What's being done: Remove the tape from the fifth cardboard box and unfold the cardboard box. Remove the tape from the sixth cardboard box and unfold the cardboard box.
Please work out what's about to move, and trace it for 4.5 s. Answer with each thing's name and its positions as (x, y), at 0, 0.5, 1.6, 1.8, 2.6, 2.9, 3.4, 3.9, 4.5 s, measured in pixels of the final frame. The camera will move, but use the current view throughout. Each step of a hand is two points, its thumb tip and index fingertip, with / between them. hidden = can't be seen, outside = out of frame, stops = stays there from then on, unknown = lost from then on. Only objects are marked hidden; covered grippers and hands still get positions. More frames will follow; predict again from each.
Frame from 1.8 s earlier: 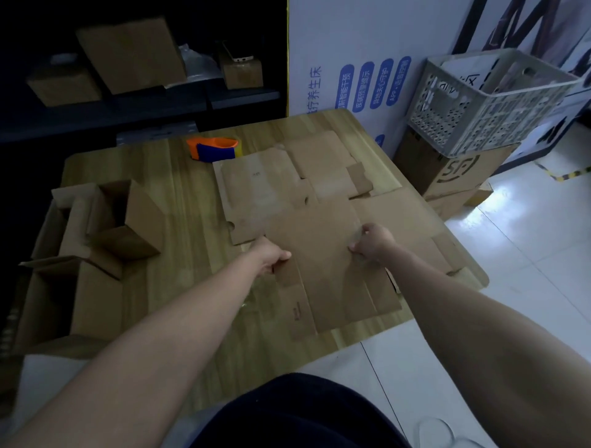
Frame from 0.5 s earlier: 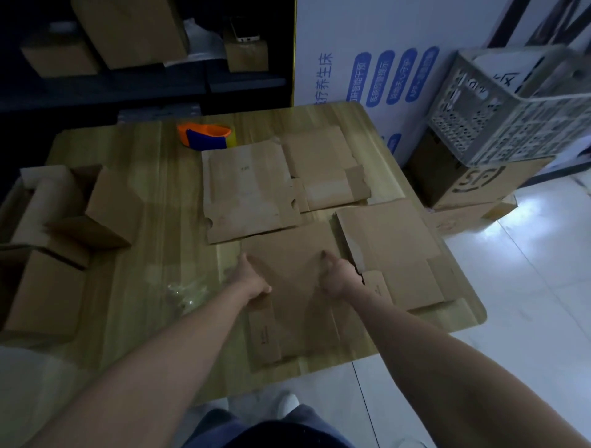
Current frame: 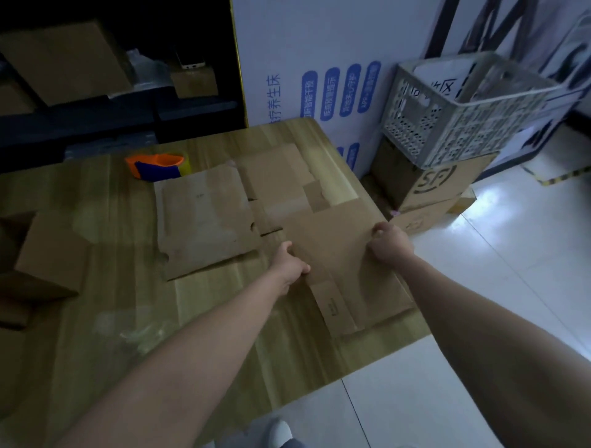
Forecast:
small brown cardboard box: (42, 257) (42, 257) (47, 254) (70, 250) (225, 253) (271, 292) (264, 300) stops
left hand: (306, 271)/(290, 243) (319, 285)/(314, 251) outside outside (151, 271)/(146, 251) (216, 310)/(211, 292) (217, 306)/(208, 301) (213, 308)/(209, 310) (216, 302)/(216, 308)
right hand: (373, 239)/(372, 228) (366, 262)/(373, 249) outside (22, 272)/(28, 273) (210, 222)/(208, 235) (272, 277)/(282, 269) (242, 331)/(251, 265) (241, 334)/(251, 271) (240, 337)/(252, 271)

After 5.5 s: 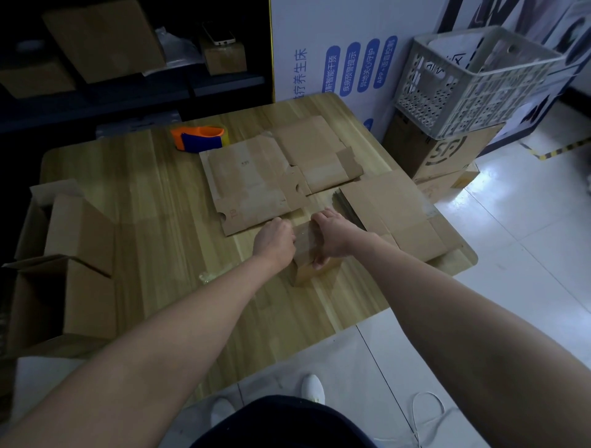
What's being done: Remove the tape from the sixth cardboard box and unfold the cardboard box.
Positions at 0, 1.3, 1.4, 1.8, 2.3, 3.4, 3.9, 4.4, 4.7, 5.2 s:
small brown cardboard box: (314, 252) (313, 253) (314, 251) (312, 251) (294, 237) (299, 234) (308, 236) stops
left hand: (289, 235)/(289, 236) (293, 231)/(296, 232) (293, 229)/(294, 231) (300, 234)/(296, 227) (284, 223)/(280, 220) (283, 230)/(280, 223) (292, 226)/(295, 225) (303, 225)/(305, 217) (312, 220)/(305, 223) (306, 215)/(308, 215)
right hand: (312, 268)/(312, 216) (312, 269)/(312, 217) (312, 267)/(313, 217) (319, 263)/(310, 212) (299, 207)/(305, 203) (308, 253)/(311, 193) (316, 246)/(322, 196) stops

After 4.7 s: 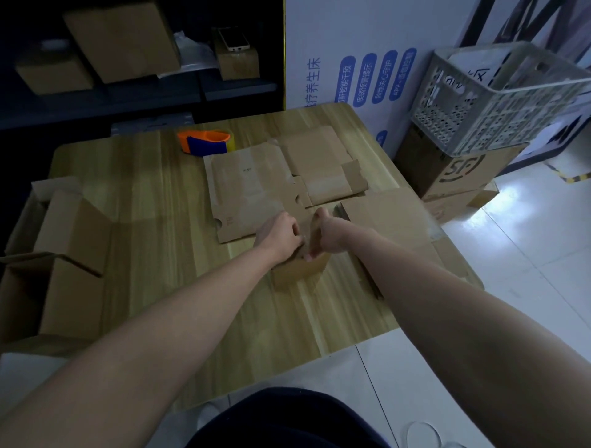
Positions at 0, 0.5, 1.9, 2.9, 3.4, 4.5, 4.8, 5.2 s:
small brown cardboard box: (301, 253) (301, 254) (299, 256) (285, 250) (261, 252) (271, 244) (283, 247) (281, 231)
strip of clear packing tape: hidden hidden hidden (256, 227) (243, 230) (242, 229) (251, 226) (213, 231)
left hand: (305, 236)/(297, 239) (299, 230)/(302, 231) (296, 232)/(304, 227) (251, 226)/(245, 214) (220, 224)/(221, 214) (233, 222)/(242, 221) (239, 222)/(237, 215) (170, 239)/(171, 229)
right hand: (305, 259)/(323, 211) (305, 260)/(322, 209) (303, 259)/(328, 215) (268, 267)/(264, 210) (249, 267)/(257, 209) (280, 259)/(289, 198) (276, 261)/(282, 210) (283, 243)/(293, 205)

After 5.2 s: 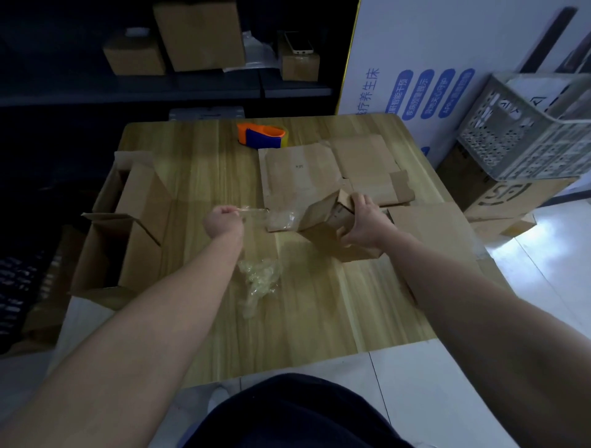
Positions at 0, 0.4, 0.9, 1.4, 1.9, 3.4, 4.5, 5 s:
small brown cardboard box: (337, 226) (327, 224) (325, 241) (320, 243) (326, 244) (354, 247) (368, 283) (366, 278)
crumpled wad of clear tape: (260, 280) (261, 290) (268, 283) (266, 255) hidden (266, 250) stops
strip of clear packing tape: (272, 218) (269, 277) hidden hidden hidden hidden hidden hidden
left hand: (232, 220)/(237, 210) (261, 274)/(268, 264) (260, 271)/(262, 232) (246, 256)/(253, 240) (320, 235)/(307, 219) (329, 231)/(323, 223) (347, 274)/(325, 261) (341, 285)/(344, 252)
right hand: (339, 238)/(350, 203) (328, 238)/(341, 202) (321, 251)/(334, 213) (312, 253)/(324, 216) (328, 231)/(338, 218) (361, 259)/(354, 238) (369, 284)/(377, 257) (372, 282)/(373, 246)

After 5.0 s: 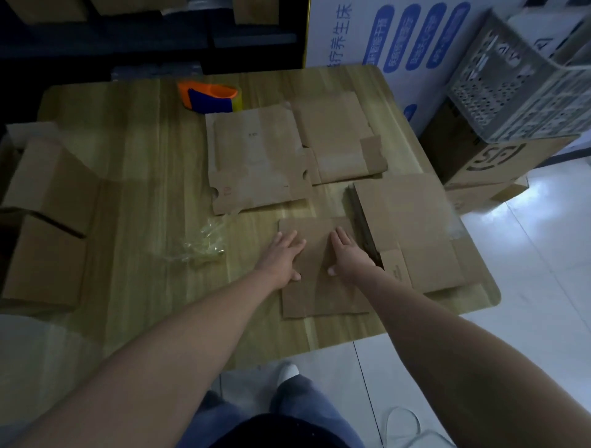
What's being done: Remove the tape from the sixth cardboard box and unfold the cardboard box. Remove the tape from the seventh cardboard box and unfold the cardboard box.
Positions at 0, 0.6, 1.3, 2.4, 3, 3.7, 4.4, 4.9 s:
small brown cardboard box: (321, 268) (253, 324) stops
brown cardboard box with flaps: (39, 263) (39, 263) (50, 257) (201, 224) (302, 269) (309, 271) (273, 229) (257, 205)
left hand: (297, 275)/(302, 236) (237, 218)/(244, 199) outside (113, 278)/(97, 203) (255, 287)/(257, 255) (270, 278)/(262, 244) (219, 215)/(221, 230) (199, 198)/(214, 226)
right hand: (332, 269)/(335, 228) (273, 217)/(275, 193) outside (150, 195)/(176, 181) (284, 302)/(287, 239) (289, 303)/(298, 244) (265, 216)/(293, 204) (230, 218)/(246, 207)

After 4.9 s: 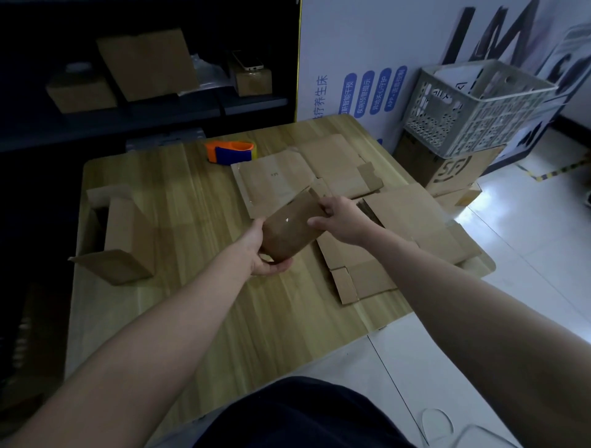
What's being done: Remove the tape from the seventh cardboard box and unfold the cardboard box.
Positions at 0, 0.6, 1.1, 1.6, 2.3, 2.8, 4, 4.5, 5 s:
brown cardboard box with flaps: (294, 226) (307, 231) (311, 246) (313, 250) (323, 253) (330, 258) (337, 255) (328, 240) (318, 246)
strip of clear packing tape: (288, 221) (293, 221) (299, 238) (300, 242) (311, 245) (321, 253) (326, 246) (296, 242) (273, 255)
left hand: (270, 217)/(280, 239) (293, 232)/(289, 224) (292, 240)/(290, 242) (291, 239)/(292, 240) (299, 239)/(301, 243) (312, 255)/(313, 250) (313, 245)/(318, 249) (277, 219)/(280, 225) (301, 253)/(285, 253)
right hand: (306, 223)/(312, 216) (311, 211)/(313, 219) (313, 222)/(312, 230) (313, 222)/(311, 226) (324, 226)/(323, 224) (334, 236)/(330, 237) (345, 231)/(344, 226) (351, 221)/(350, 221) (338, 226)/(338, 226)

